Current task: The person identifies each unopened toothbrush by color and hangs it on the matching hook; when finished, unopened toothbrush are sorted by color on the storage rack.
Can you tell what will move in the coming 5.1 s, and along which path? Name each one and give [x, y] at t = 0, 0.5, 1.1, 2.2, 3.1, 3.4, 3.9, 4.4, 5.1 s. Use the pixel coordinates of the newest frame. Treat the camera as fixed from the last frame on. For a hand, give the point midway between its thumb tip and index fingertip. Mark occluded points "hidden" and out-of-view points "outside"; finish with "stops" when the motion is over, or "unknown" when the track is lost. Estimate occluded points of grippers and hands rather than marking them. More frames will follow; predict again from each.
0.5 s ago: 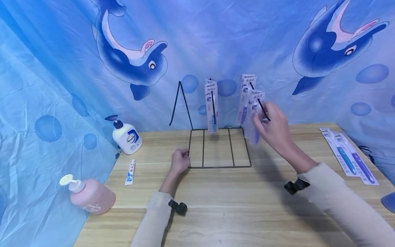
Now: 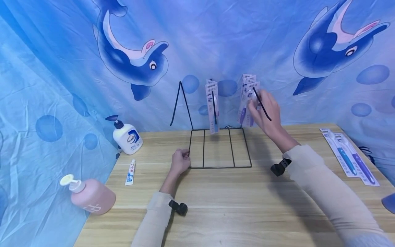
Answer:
packaged teal toothbrush: [340, 152] [340, 152] [340, 152] hidden [336, 141] [333, 128] [310, 127] [256, 143] [227, 141]
right hand: [252, 101] [250, 105] [326, 118] unknown

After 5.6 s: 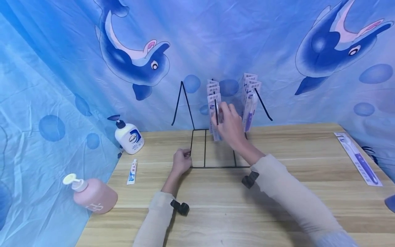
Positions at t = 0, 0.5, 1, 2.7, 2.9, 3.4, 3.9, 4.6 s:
packaged purple toothbrush: [358, 158] [358, 158] [358, 158] [353, 147] [353, 142] [331, 125] [297, 140] hidden
right hand: [213, 113] [211, 107] [224, 116] [354, 143] [352, 131] [327, 106] [295, 126] unknown

